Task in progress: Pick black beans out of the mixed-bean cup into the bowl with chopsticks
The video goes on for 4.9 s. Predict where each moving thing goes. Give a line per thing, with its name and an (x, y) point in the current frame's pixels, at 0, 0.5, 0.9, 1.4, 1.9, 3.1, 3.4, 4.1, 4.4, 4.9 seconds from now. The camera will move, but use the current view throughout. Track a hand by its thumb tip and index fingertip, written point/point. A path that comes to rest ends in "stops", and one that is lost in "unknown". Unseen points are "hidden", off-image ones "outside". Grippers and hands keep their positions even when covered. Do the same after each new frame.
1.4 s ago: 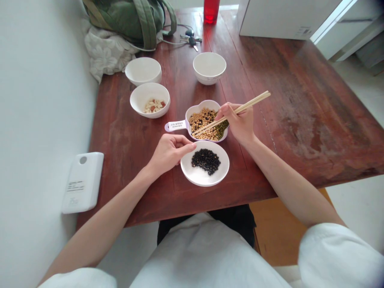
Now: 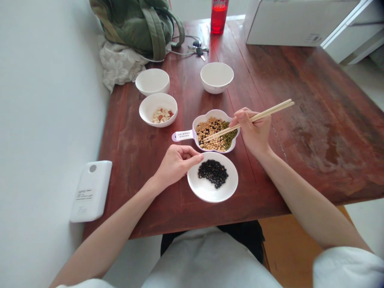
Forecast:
pair of wooden chopsticks: (248, 121) (244, 126) (248, 124) (241, 126) (241, 126) (242, 126) (242, 126) (242, 125) (248, 125) (249, 122)
right hand: (239, 111)/(230, 126) (230, 118)/(226, 131) (233, 116)/(228, 130) (227, 118)/(224, 131) (231, 117)/(225, 131) (236, 115)/(227, 131) (235, 116)/(227, 130) (235, 115)/(227, 132) (249, 110)/(238, 132) (237, 111)/(230, 126)

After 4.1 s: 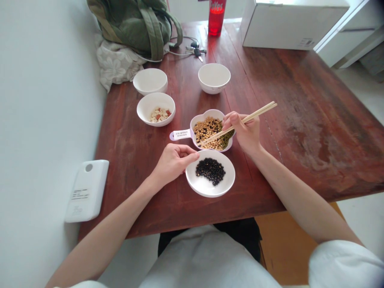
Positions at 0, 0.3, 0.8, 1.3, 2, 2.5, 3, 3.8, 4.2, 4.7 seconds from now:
pair of wooden chopsticks: (238, 124) (244, 124) (245, 121) (243, 125) (237, 125) (237, 125) (239, 123) (247, 122) (245, 121) (244, 120)
right hand: (231, 114)/(224, 131) (244, 109)/(234, 131) (234, 111)/(227, 126) (231, 115)/(224, 127) (225, 117)/(220, 130) (228, 115)/(222, 131) (233, 112)/(225, 130) (250, 105)/(235, 128) (244, 106)/(232, 126) (241, 107)/(230, 125)

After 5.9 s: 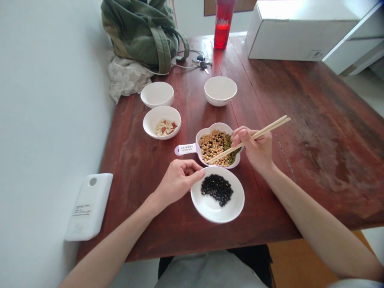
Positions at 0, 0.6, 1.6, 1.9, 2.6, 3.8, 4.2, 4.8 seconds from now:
pair of wooden chopsticks: (249, 140) (263, 136) (257, 135) (257, 136) (260, 136) (252, 141) (266, 130) (260, 132)
right hand: (239, 131)/(233, 147) (263, 120)/(247, 141) (244, 126)/(238, 140) (243, 126)/(237, 140) (243, 129)/(238, 142) (234, 155)/(232, 147) (248, 134)/(241, 137) (245, 137)/(235, 139)

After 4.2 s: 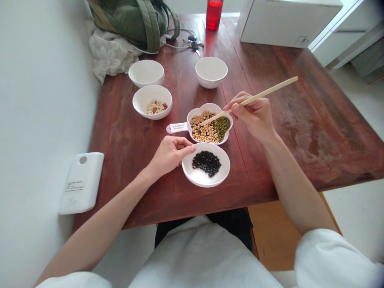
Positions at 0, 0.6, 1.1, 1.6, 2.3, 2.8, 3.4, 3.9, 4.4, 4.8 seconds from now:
pair of wooden chopsticks: (248, 102) (243, 104) (242, 107) (240, 109) (238, 110) (238, 109) (236, 116) (233, 118) (233, 119) (235, 116)
right hand: (233, 105)/(227, 111) (230, 110)/(222, 114) (225, 112)/(220, 114) (223, 114)/(219, 116) (222, 114)/(219, 116) (223, 113)/(219, 116) (227, 118)/(225, 124) (225, 121)/(222, 126) (225, 121)/(223, 126) (228, 117)/(223, 122)

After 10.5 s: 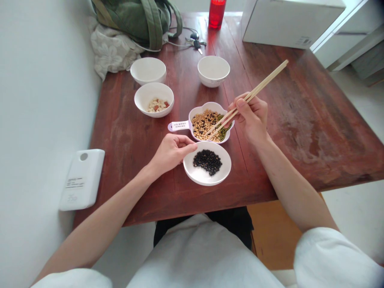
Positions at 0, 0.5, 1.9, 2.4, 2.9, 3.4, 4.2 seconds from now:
pair of wooden chopsticks: (248, 99) (258, 94) (243, 103) (243, 103) (242, 105) (242, 102) (248, 100)
right hand: (241, 101)/(234, 109) (245, 96)/(238, 102) (230, 104)/(226, 109) (230, 103)/(225, 111) (227, 107)/(222, 114) (229, 104)/(225, 111) (236, 100)/(230, 108)

